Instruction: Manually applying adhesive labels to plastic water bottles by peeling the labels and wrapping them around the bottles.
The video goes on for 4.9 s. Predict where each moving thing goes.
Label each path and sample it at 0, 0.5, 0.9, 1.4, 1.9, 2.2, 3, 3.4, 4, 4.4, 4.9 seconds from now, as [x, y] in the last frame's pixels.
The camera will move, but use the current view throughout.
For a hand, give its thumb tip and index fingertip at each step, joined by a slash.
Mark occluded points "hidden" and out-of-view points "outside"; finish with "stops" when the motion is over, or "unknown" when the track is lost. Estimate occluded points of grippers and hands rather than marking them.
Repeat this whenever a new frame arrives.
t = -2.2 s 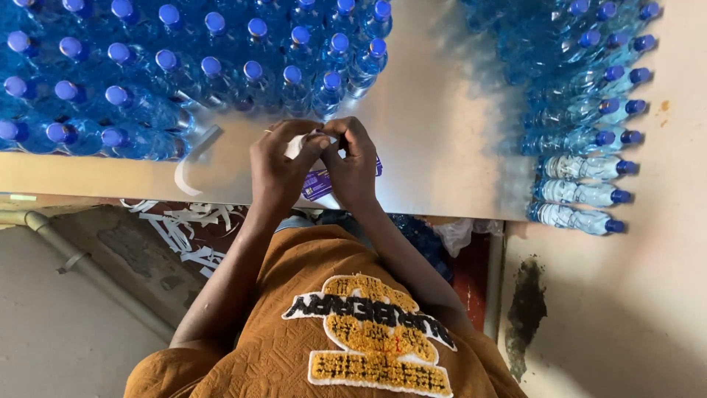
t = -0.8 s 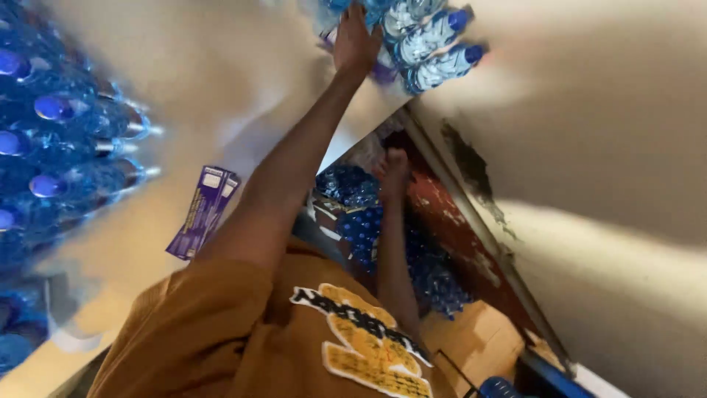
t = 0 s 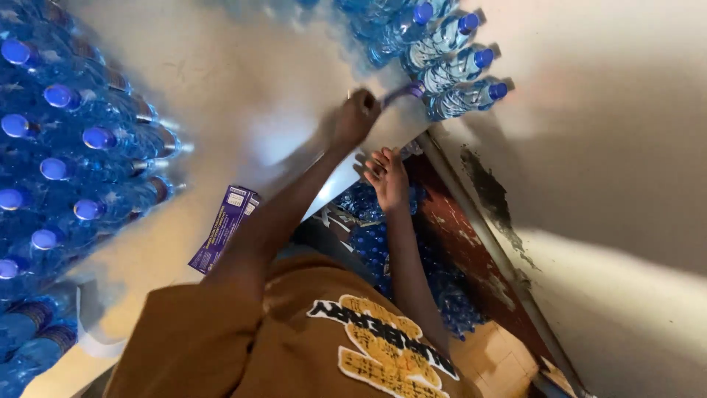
clear blue-capped water bottle: [398, 35] [398, 35] [398, 35] [415, 33] [313, 144] [292, 174] [256, 178] [256, 178] [256, 178] [246, 188] [220, 193]
purple adhesive label: [395, 95] [406, 86] [412, 117] [402, 174] [365, 205] [331, 183] [278, 211] [271, 212] [269, 213] [258, 215] [234, 212]
left hand: [378, 101]/[373, 104] [393, 101]/[373, 83] [407, 134]/[399, 135] [416, 60]/[398, 24] [333, 139]/[309, 137] [287, 190]/[280, 170] [254, 203]/[247, 211] [252, 203]/[246, 209] [250, 209]/[244, 212] [237, 211]/[236, 207] [225, 214]/[230, 209]
right hand: [390, 152]/[384, 147] [392, 144]/[387, 150] [404, 151]/[389, 157] [418, 209]/[415, 207] [397, 210]/[397, 208] [361, 179]/[363, 174] [307, 198]/[317, 191] [301, 196]/[312, 189] [298, 198]/[306, 191] [272, 200]/[271, 193] [240, 234]/[231, 203]

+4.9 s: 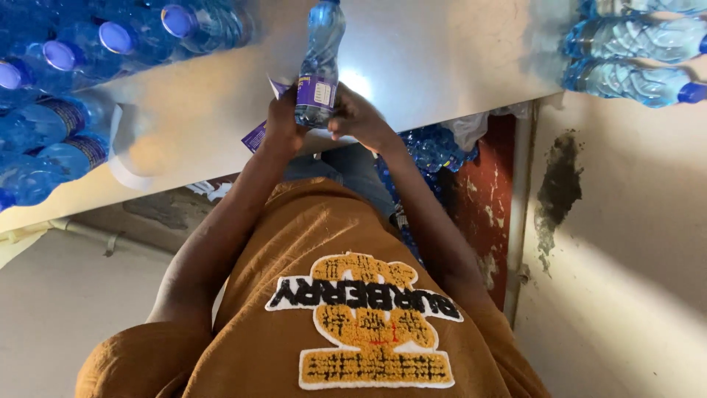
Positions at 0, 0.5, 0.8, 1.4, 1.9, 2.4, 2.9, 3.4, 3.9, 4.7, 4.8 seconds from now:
clear blue-capped water bottle: [320, 64] [352, 71] [381, 101] [364, 197] [258, 164] [269, 32] [261, 31] stops
purple adhesive label: [315, 93] [310, 99] [319, 99] [315, 202] [266, 189] hidden hidden hidden hidden hidden hidden
purple adhesive label: hidden hidden hidden hidden hidden hidden [305, 114] [303, 130] [316, 174] [312, 179] [314, 186]
curled white backing strip: [117, 155] [117, 155] [117, 155] [117, 155] [117, 155] [122, 153] [158, 150] [203, 226] hidden hidden hidden
left hand: [301, 89]/[308, 86] [297, 86]/[291, 70] [344, 140]/[301, 79] [337, 217]/[308, 198] [250, 171]/[236, 152] [176, 172]/[143, 158] [162, 176]/[134, 172] [221, 225]/[201, 221] [336, 128]/[341, 122] [298, 167]/[283, 162] [304, 179]/[284, 176]
right hand: [321, 122]/[318, 81] [358, 71]/[342, 39] [451, 76]/[390, 47] [457, 139]/[378, 129] [256, 160]/[269, 124] [265, 29]/[285, 3] [327, 92]/[338, 72] [343, 95]/[335, 93] [367, 148]/[364, 133] [351, 178]/[343, 167] [335, 174]/[333, 176]

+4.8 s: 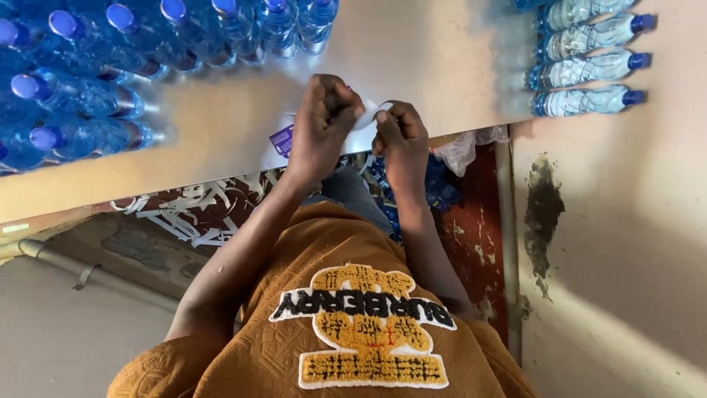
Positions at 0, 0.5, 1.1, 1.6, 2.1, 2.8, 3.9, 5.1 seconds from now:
clear blue-capped water bottle: hidden hidden hidden hidden hidden hidden outside [398, 61]
purple adhesive label: [365, 122] [280, 112] [196, 216] [246, 253] [264, 226] [368, 133] [483, 140] [390, 104]
left hand: [360, 108]/[346, 99] [246, 118]/[231, 126] [157, 244]/[150, 248] [237, 243]/[220, 237] [212, 242]/[219, 228] [226, 202]/[230, 205] outside [382, 85]/[377, 99]
right hand: [381, 115]/[378, 120] [281, 124]/[287, 95] [253, 220]/[239, 212] [237, 245]/[230, 238] [275, 208]/[272, 200] [438, 102]/[433, 102] [516, 171]/[525, 165] [423, 96]/[416, 105]

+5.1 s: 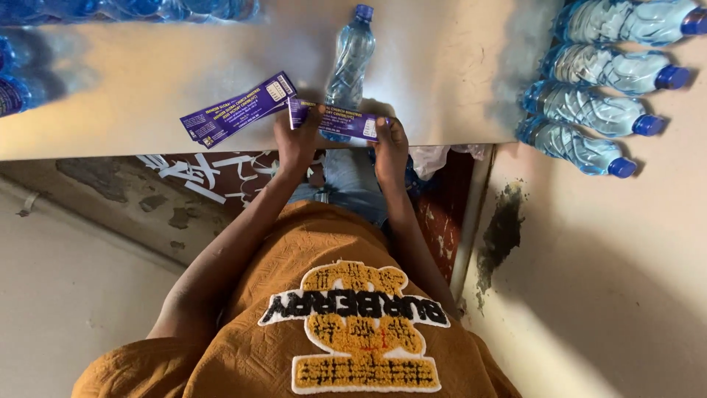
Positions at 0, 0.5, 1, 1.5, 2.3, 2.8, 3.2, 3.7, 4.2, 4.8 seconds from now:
clear blue-capped water bottle: [349, 73] [349, 73] [344, 79] [316, 76] [307, 106] [333, 184] [345, 194] [204, 180] [39, 49] [1, 80]
purple adhesive label: [337, 121] [333, 117] [334, 118] [316, 112] [281, 141] [310, 195] [327, 208] hidden hidden hidden
left hand: [326, 100]/[321, 113] [324, 99]/[320, 107] [318, 98]/[314, 106] [302, 97]/[304, 99] [279, 143]/[278, 112] [308, 195]/[292, 164] [310, 201]/[303, 179] [261, 147]/[222, 129] [48, 24]/outside [127, 104]/[90, 103]
right hand: [380, 117]/[372, 124] [381, 112]/[373, 112] [368, 106]/[365, 104] [334, 91]/[328, 85] [358, 74]/[285, 51] [414, 112]/[330, 121] [406, 124]/[353, 117] [226, 216]/[217, 141] [334, 153]/[343, 123] [291, 87]/[284, 86]

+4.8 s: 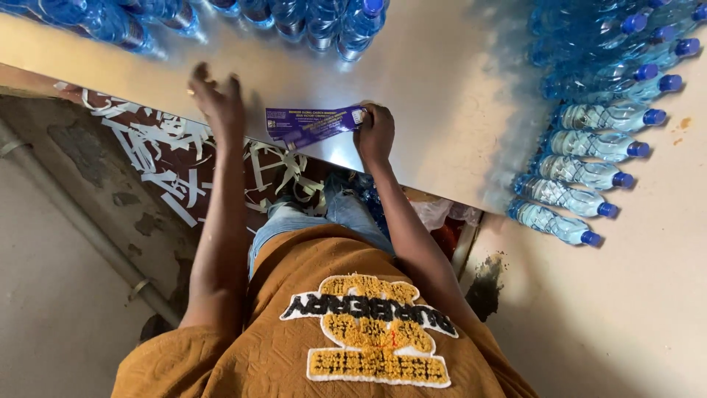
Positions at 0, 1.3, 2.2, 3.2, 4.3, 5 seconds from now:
clear blue-capped water bottle: [566, 198] [566, 198] [566, 198] [566, 198] [566, 198] [454, 137]
purple adhesive label: [326, 126] [313, 142] [202, 88] [387, 143] [539, 274] [494, 200]
left hand: [233, 74]/[205, 61] [324, 112]/[322, 98] [155, 53]/[152, 53] [294, 104]/[289, 108] [479, 193]/[485, 173] [473, 144]/[444, 134]
right hand: [367, 110]/[360, 108] [348, 121]/[345, 121] [317, 184]/[318, 167] [414, 153]/[417, 147] [533, 293]/[528, 292] [501, 234]/[508, 234]

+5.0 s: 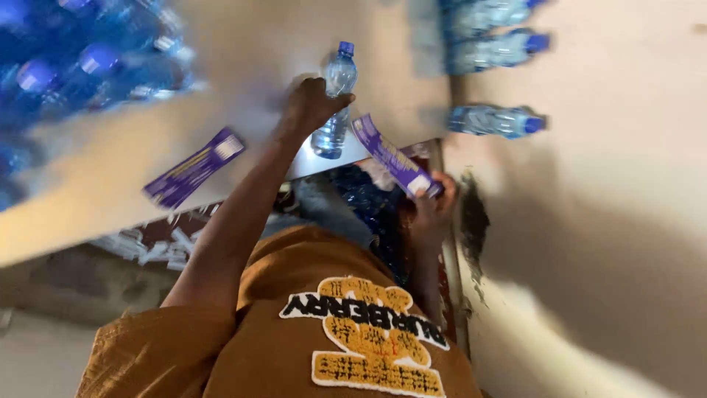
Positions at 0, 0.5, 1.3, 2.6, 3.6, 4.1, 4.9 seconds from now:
clear blue-capped water bottle: [335, 102] [290, 125] [290, 125] [266, 144] [294, 188] [282, 221] [117, 190]
purple adhesive label: [394, 159] [282, 156] [286, 164] [253, 174] [227, 253] [235, 296] hidden
left hand: [357, 99]/[327, 101] [290, 158]/[280, 147] [280, 154]/[271, 155] [245, 167]/[244, 164] [240, 253]/[215, 226] [220, 263]/[233, 239] [145, 188]/[80, 184]
right hand: [420, 189]/[433, 178] [311, 165]/[318, 146] [329, 156]/[326, 163] [262, 158]/[262, 143] [320, 140]/[269, 198] [266, 197]/[259, 250] [142, 255]/[131, 190]

